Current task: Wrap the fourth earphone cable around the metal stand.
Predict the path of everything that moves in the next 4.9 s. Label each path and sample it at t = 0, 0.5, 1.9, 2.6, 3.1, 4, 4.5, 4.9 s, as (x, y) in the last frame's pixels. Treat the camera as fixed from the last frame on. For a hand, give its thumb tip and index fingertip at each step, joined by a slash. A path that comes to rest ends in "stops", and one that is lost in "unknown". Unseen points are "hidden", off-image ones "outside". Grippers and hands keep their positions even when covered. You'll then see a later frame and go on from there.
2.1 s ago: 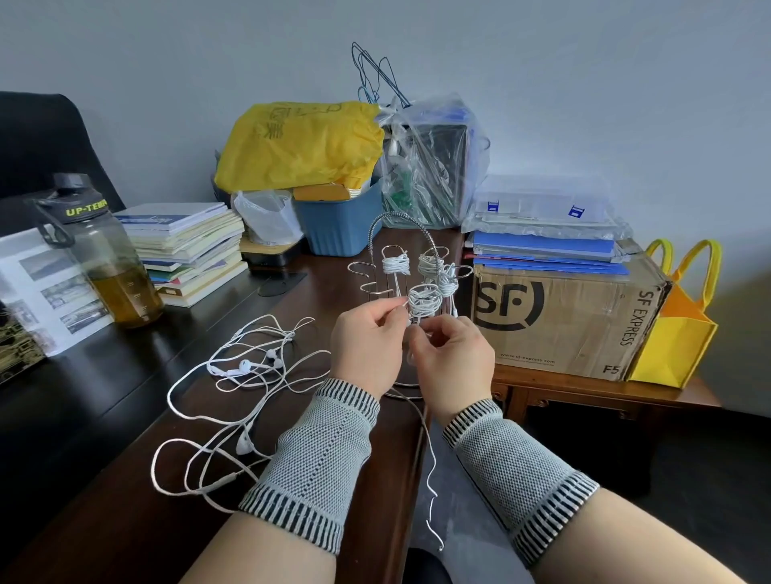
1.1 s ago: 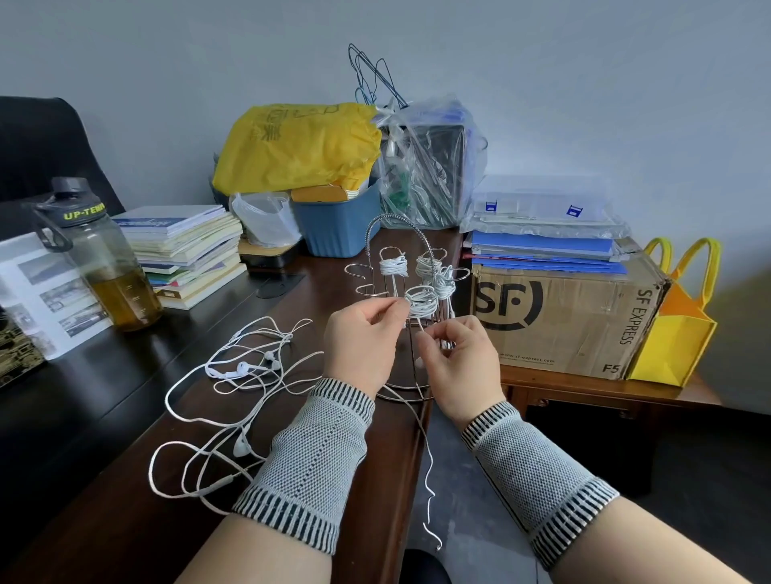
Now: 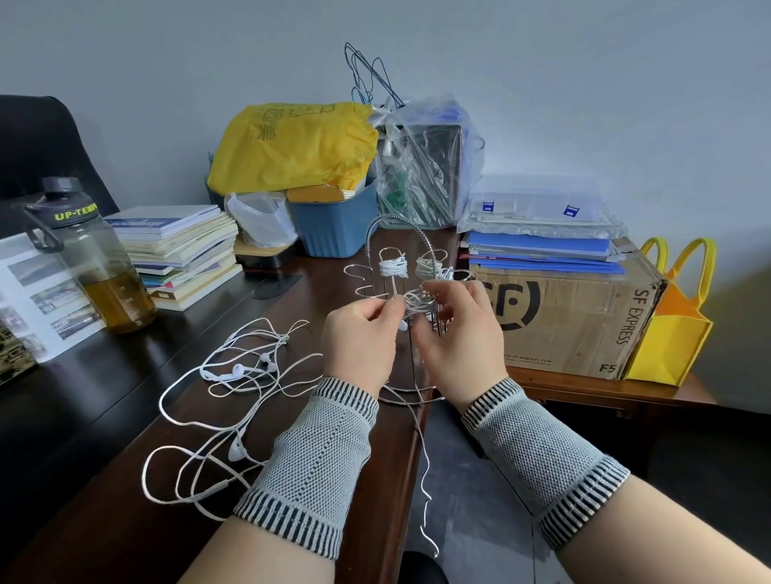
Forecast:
left hand: (399, 291)/(410, 313) (401, 297)/(411, 317) (391, 325)/(393, 344) (385, 288)/(387, 326) (381, 297)/(393, 326) (381, 305)/(402, 328) (388, 317)/(377, 359) (408, 334)/(408, 343)
right hand: (415, 314)/(422, 285) (421, 305)/(434, 285) (425, 313)/(422, 317) (438, 296)/(431, 307) (431, 289)/(432, 301) (428, 297)/(414, 290) (426, 304)/(422, 289) (415, 333)/(402, 321)

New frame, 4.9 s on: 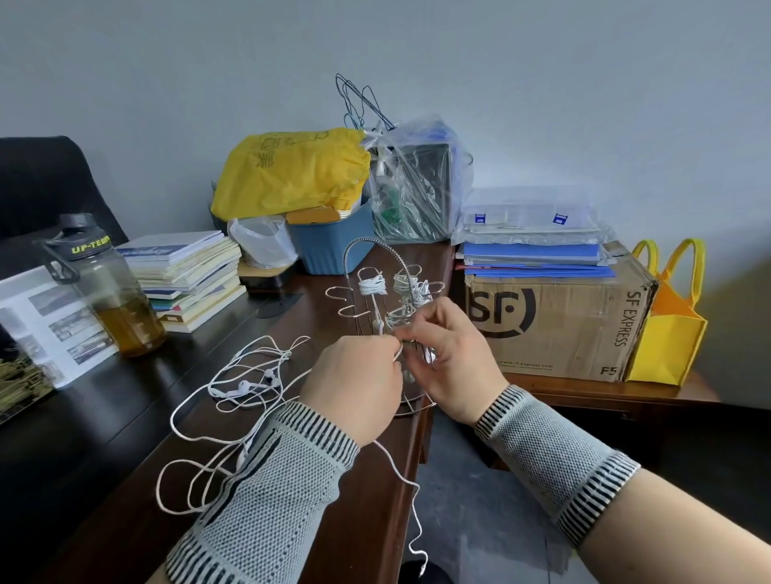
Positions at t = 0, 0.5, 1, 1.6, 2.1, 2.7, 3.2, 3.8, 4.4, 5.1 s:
left hand: (398, 344)/(400, 352) (398, 325)/(404, 334) (383, 296)/(376, 318) (386, 331)/(377, 350) (386, 333)/(397, 339) (398, 316)/(397, 327) (376, 300)/(376, 319) (374, 317)/(369, 339) (371, 329)/(384, 339) (373, 318)/(383, 311)
right hand: (406, 342)/(394, 332) (418, 320)/(416, 321) (421, 299)/(422, 327) (412, 319)/(411, 319) (398, 344)/(388, 332) (404, 320)/(403, 328) (407, 310)/(407, 325) (407, 313)/(409, 322) (388, 338)/(378, 327) (394, 327)/(395, 334)

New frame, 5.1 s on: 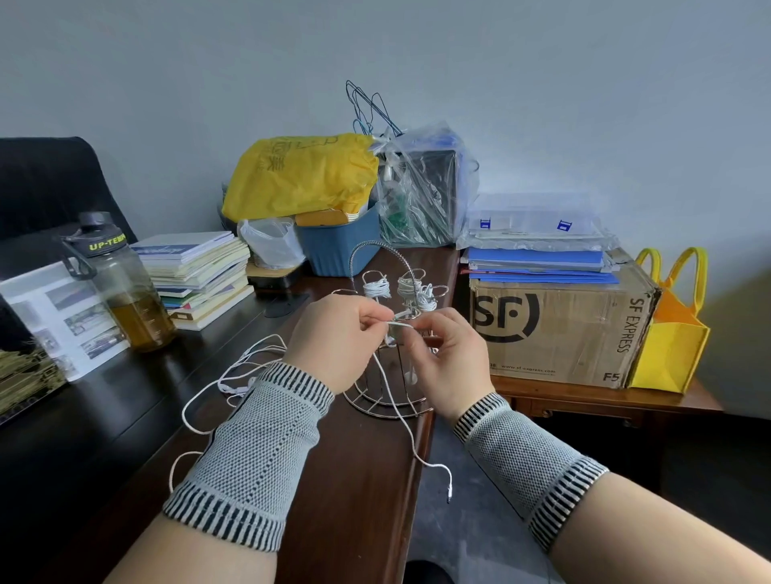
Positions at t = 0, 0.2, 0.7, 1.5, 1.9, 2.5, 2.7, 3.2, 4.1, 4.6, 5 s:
left hand: (383, 317)/(393, 310) (382, 316)/(391, 310) (387, 308)/(395, 316) (382, 302)/(392, 302) (376, 303)/(380, 308) (385, 337)/(388, 331) (389, 334)/(389, 344) (383, 316)/(386, 319) (373, 298)/(361, 340) (368, 308)/(361, 346) (376, 324)/(364, 361)
right hand: (403, 326)/(404, 333) (409, 321)/(413, 329) (416, 313)/(418, 324) (416, 308)/(415, 327) (413, 314)/(415, 318) (397, 336)/(376, 326) (379, 337)/(377, 328) (398, 323)/(402, 327) (411, 303)/(406, 324) (406, 298)/(408, 327) (408, 313)/(413, 320)

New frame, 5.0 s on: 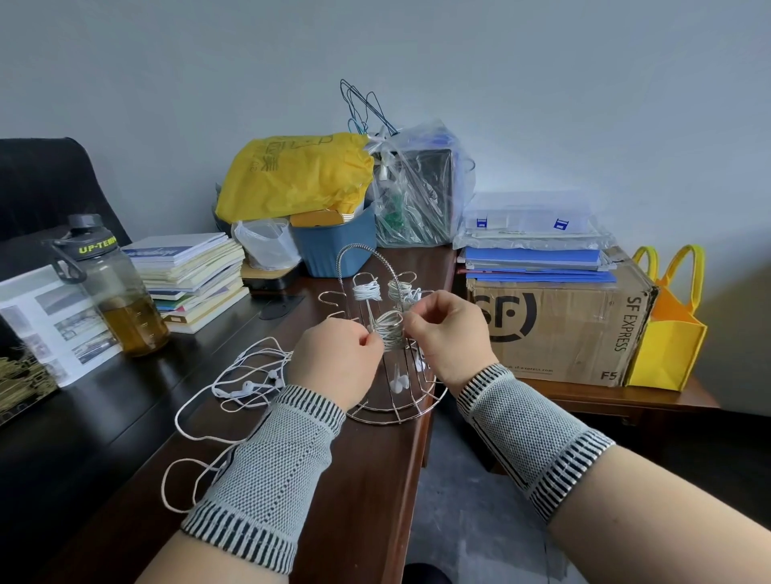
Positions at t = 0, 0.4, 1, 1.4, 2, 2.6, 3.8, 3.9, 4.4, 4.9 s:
left hand: (371, 327)/(360, 365) (382, 326)/(376, 354) (393, 328)/(378, 355) (393, 329)/(391, 338) (380, 308)/(382, 315) (365, 306)/(366, 339) (368, 327)/(367, 357) (369, 327)/(365, 359) (370, 328)/(367, 356) (376, 337)/(372, 361)
right hand: (404, 316)/(409, 322) (392, 339)/(380, 328) (388, 342)/(378, 332) (382, 340)/(387, 335) (395, 321)/(396, 329) (399, 310)/(401, 329) (399, 300)/(406, 321) (399, 299)/(408, 324) (399, 301)/(412, 326) (372, 356)/(380, 363)

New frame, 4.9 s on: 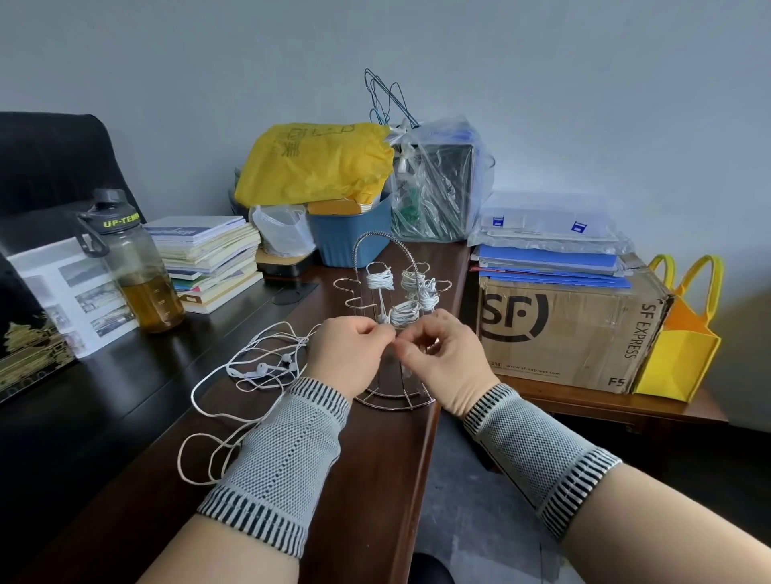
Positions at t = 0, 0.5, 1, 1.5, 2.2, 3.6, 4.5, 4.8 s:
white earphone cable: (404, 317) (407, 317) (412, 311) (414, 311) (410, 319) (407, 327) (384, 323) (403, 319)
left hand: (395, 326)/(390, 349) (381, 321)/(390, 324) (396, 321)/(399, 302) (375, 326)/(380, 317) (397, 309)/(402, 306) (409, 320)/(408, 309) (403, 336)/(404, 320) (401, 331)/(405, 307)
right hand: (390, 344)/(399, 351) (417, 339)/(423, 347) (429, 322)/(433, 337) (432, 317)/(439, 334) (423, 319)/(429, 333) (431, 279)/(438, 286) (396, 329)/(397, 327) (402, 326)/(396, 322)

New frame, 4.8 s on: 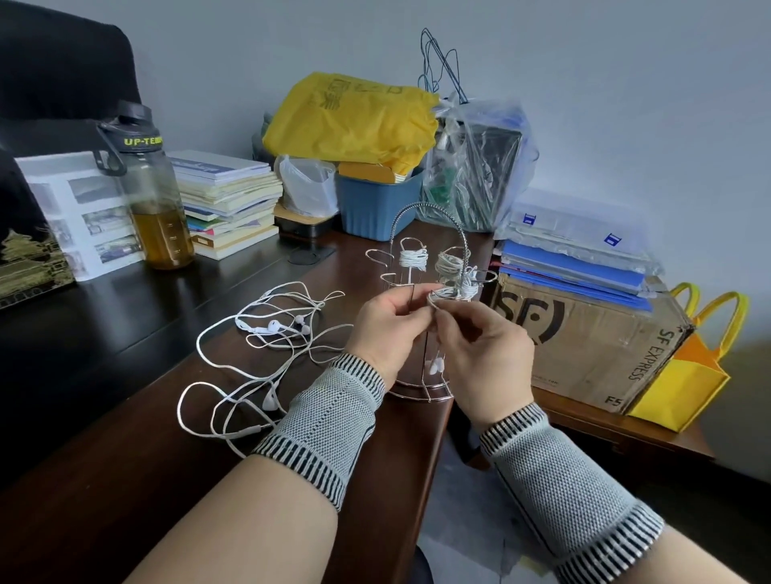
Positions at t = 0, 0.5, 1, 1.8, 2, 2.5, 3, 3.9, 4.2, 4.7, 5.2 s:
left hand: (433, 312)/(445, 288) (434, 300)/(442, 291) (436, 300)/(443, 287) (433, 305)/(444, 288) (431, 304)/(445, 289) (430, 305)/(443, 293) (437, 310)/(447, 297) (445, 306)/(443, 303) (444, 309)/(444, 307) (430, 295)/(428, 336) (447, 285)/(438, 315)
right hand: (440, 307)/(435, 302) (439, 314)/(447, 312) (445, 305)/(456, 309) (437, 309)/(440, 305) (434, 311)/(435, 309) (437, 306)/(439, 306) (450, 303)/(463, 307) (480, 300)/(473, 310) (483, 283)/(460, 322) (471, 270)/(459, 322) (457, 277)/(453, 320)

